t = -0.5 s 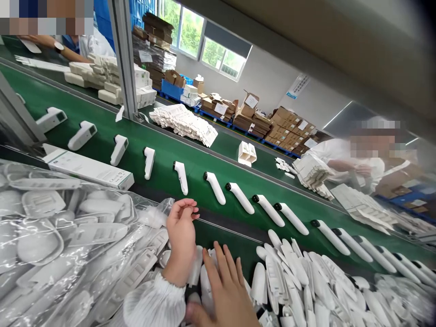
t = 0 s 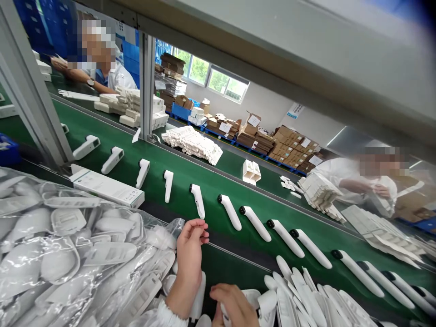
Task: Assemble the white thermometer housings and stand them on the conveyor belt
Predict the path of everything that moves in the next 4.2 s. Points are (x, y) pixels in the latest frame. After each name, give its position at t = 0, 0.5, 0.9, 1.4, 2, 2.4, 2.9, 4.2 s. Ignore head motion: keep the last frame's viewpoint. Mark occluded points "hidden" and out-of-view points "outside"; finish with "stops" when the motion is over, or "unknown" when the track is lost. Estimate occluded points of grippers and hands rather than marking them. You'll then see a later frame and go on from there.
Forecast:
bunch of white plastic covers: hidden (220, 236) (214, 232) (200, 225) (210, 229) (214, 232) (226, 245) (219, 237)
white battery cover: hidden hidden hidden (225, 248) (243, 232) (246, 225) hidden hidden

